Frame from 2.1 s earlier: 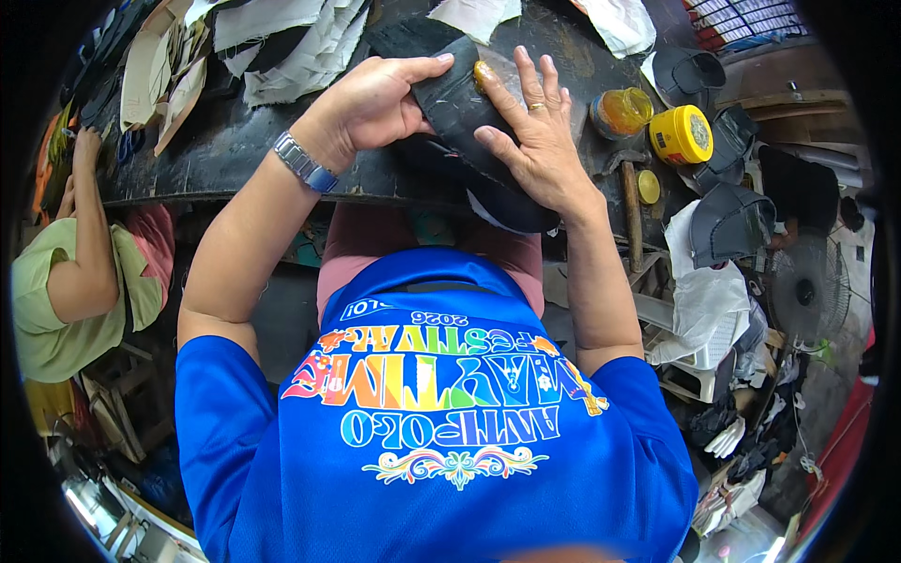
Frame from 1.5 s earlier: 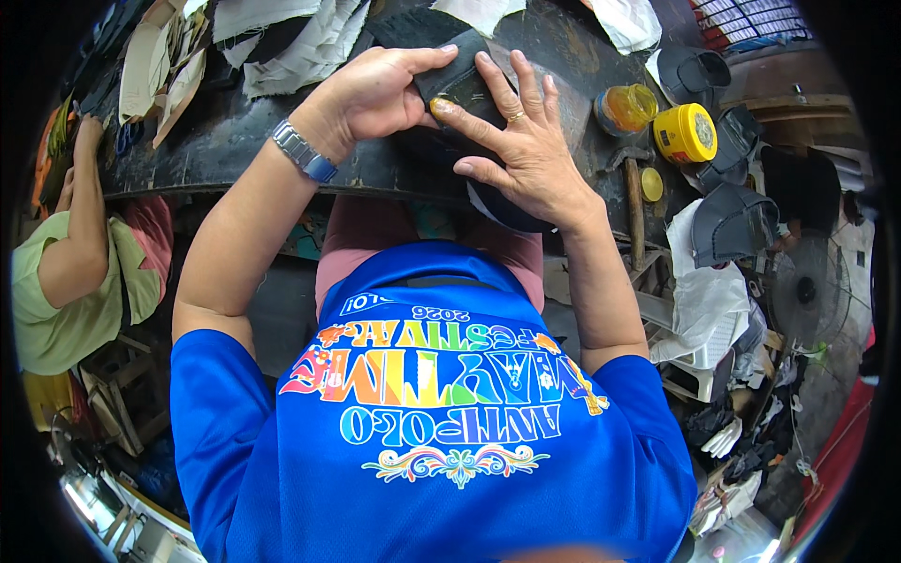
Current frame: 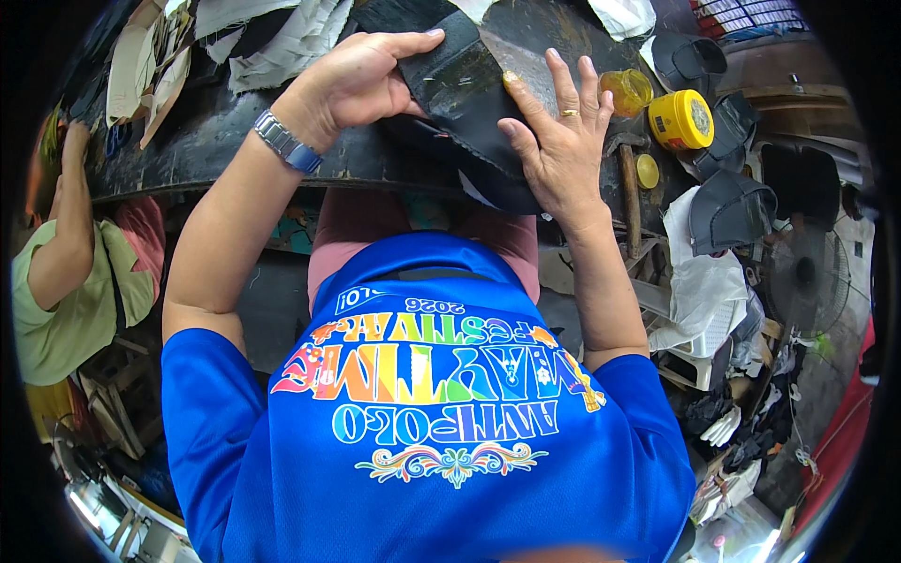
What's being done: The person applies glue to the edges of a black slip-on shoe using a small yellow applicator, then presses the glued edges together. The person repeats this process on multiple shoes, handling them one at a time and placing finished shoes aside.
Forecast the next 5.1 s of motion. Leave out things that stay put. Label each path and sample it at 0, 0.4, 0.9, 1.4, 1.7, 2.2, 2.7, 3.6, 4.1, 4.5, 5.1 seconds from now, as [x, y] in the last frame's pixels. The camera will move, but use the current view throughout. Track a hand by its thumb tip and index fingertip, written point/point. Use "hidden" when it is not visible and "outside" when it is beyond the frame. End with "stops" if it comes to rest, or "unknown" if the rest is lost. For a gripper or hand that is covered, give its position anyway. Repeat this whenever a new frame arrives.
black slip-on shoe upper: [465, 101] [459, 97] [466, 104] [462, 100] [473, 103] [461, 94] [464, 95] [463, 90] [460, 92] [476, 111] [637, 79]
left hand: [441, 29]/[465, 47] [438, 30]/[459, 48] [420, 19]/[450, 32] [394, 3]/[432, 11] [412, 3]/[447, 12] [423, 11]/[459, 23] [421, 11]/[460, 22] [424, 14]/[466, 24] [416, 15]/[465, 25] [383, 3]/[440, 12] outside
right hand: [499, 124]/[504, 85] [457, 165]/[459, 117] [659, 75]/[638, 70] [653, 67]/[662, 70] [608, 88]/[606, 78] [466, 103]/[479, 47] [476, 108]/[480, 50] [439, 118]/[442, 66] [465, 88]/[479, 41] [534, 134]/[584, 68] [696, 102]/[733, 68]

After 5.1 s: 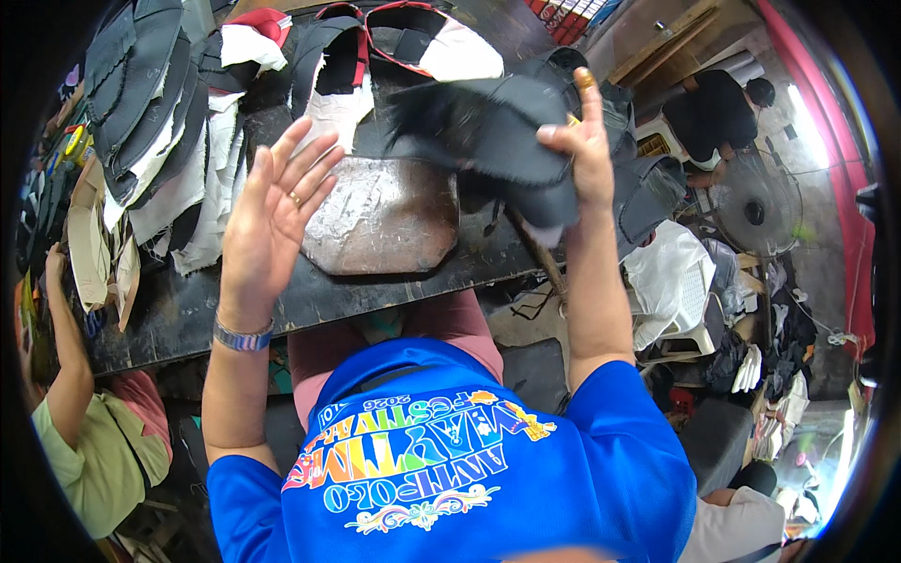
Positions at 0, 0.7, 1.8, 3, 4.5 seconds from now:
black slip-on shoe upper: [493, 138] [507, 44] [483, 59] stops
black slip-on shoe upper: [429, 42] [429, 42] [307, 129] [342, 192] [381, 240]
left hand: [253, 152]/[309, 125] [348, 262]/[342, 234] [249, 246]/[240, 211] [269, 218]/[267, 179] [358, 239]/[347, 176]
right hand: [544, 134]/[573, 72] [520, 49]/[565, 45] [348, 208]/[347, 89] [398, 256]/[354, 209] [383, 175]/[404, 96]

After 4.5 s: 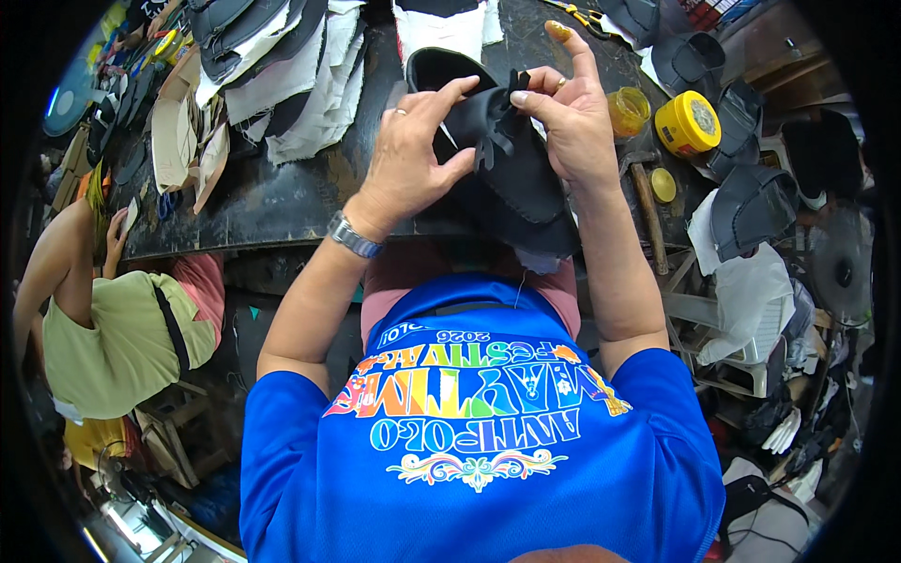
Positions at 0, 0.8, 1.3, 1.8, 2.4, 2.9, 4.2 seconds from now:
black slip-on shoe upper: [504, 162] [502, 157] [494, 162] [504, 159] [503, 160] [500, 156] [495, 126]
left hand: [475, 158]/[476, 92] [459, 167]/[482, 97] [478, 131]/[485, 89] [473, 124]/[483, 86] [475, 119]/[478, 86] [508, 99]/[497, 87] [483, 64]/[493, 75]
right hand: [515, 99]/[546, 29] [526, 89]/[558, 40] [510, 133]/[534, 48] [516, 98]/[535, 27] [508, 96]/[536, 28] [499, 46]/outside [519, 199]/[528, 124]

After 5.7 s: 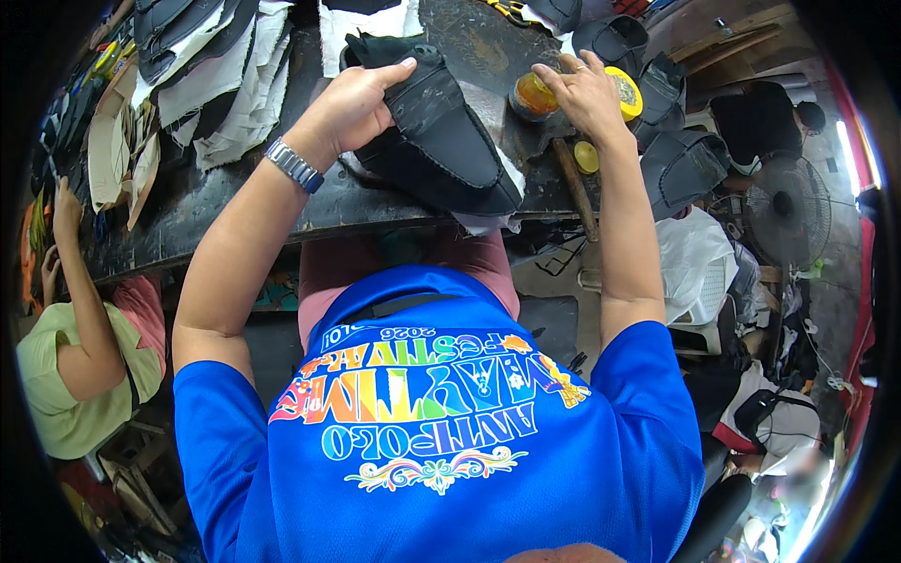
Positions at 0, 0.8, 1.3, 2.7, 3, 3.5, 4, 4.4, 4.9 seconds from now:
black slip-on shoe upper: [436, 138] [435, 135] [431, 138] [431, 138] [411, 129] [426, 134] [421, 136] stops
left hand: [412, 60]/[426, 68] [399, 60]/[422, 65] [469, 56]/[486, 29] [251, 295]/[254, 276] [263, 253]/[256, 232] [428, 86]/[430, 84] [412, 71]/[427, 78] stops
right hand: [541, 71]/[549, 75] [570, 44]/[568, 46] [544, 109]/[557, 87] [454, 72]/[489, 11] [425, 69]/[455, 2] [452, 55]/outside [448, 140]/[459, 104] [433, 153]/[450, 109] [418, 164]/[419, 123]

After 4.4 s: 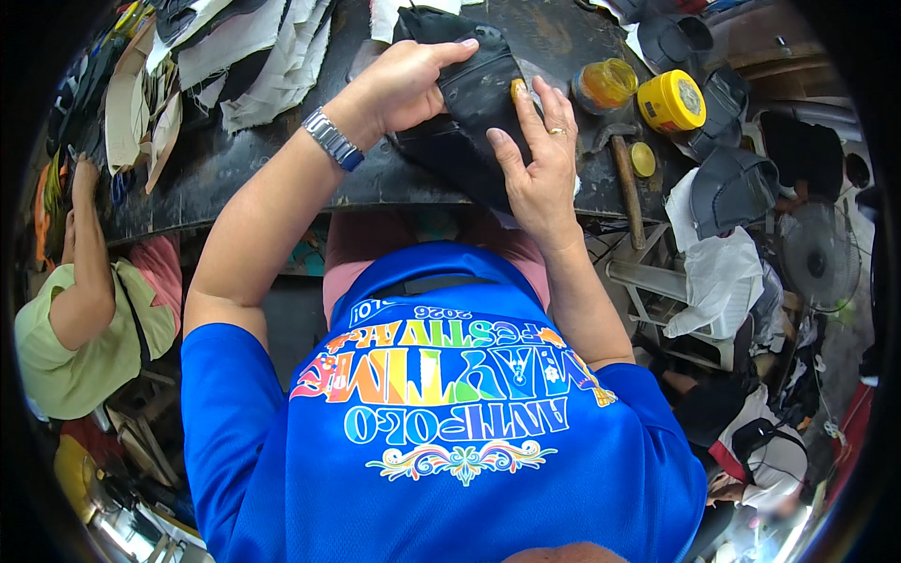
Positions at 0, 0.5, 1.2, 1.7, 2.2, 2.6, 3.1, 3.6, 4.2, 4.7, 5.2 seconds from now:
black slip-on shoe upper: [472, 113] [468, 113] [465, 111] [467, 115] [463, 117] [485, 121] [465, 113] [490, 117] [500, 128] [487, 117] [486, 125]
left hand: [473, 45]/[485, 52] [472, 41]/[487, 54] [473, 41]/[490, 49] [472, 36]/[492, 48] [472, 34]/[491, 47] [469, 34]/[490, 46] [469, 35]/[491, 43] [489, 39]/[496, 43] [462, 17]/[494, 31] stops
right hand: [489, 136]/[512, 91] [473, 147]/[478, 102] [473, 143]/[475, 98] [472, 121]/[490, 67] [456, 144]/[449, 93] [503, 136]/[501, 101] [454, 147]/[452, 102] [605, 61]/[619, 67] [591, 93]/[605, 87] [483, 112]/[498, 69] [498, 91]/[518, 47]

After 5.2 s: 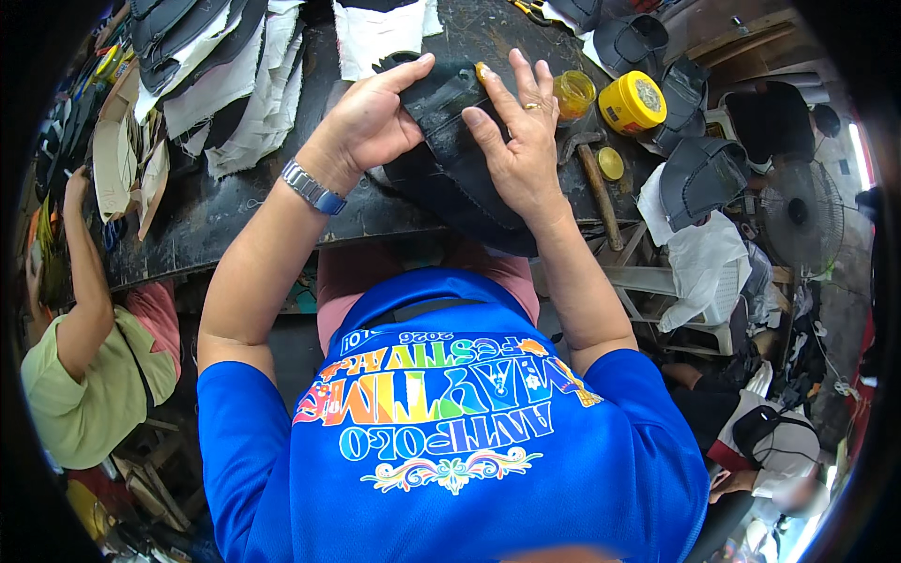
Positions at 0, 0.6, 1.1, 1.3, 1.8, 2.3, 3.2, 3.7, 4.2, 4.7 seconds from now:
black slip-on shoe upper: [453, 152] [444, 147] [449, 153] [459, 160] [487, 141] [586, 27] stops
black shoe upper with red and white lining: [381, 24] [381, 24] [381, 24] [381, 24] [381, 24] [381, 24] outside [432, 86] [425, 137] [490, 95]
left hand: [424, 55]/[457, 62] [420, 56]/[449, 65] [414, 53]/[461, 68] [396, 54]/[459, 69] outside/[478, 6] [387, 117]/[403, 108] [397, 148]/[404, 127] [337, 121]/[336, 92] [392, 139]/[380, 78] [356, 114]/[381, 85]
right hand: [462, 118]/[477, 74] [414, 167]/[415, 118] [441, 153]/[442, 112] [479, 158]/[530, 84] [568, 159]/[585, 91] [620, 28]/[650, 19] [346, 14]/outside [444, 138]/[439, 45] [473, 144]/[498, 69] [535, 130]/[547, 56]

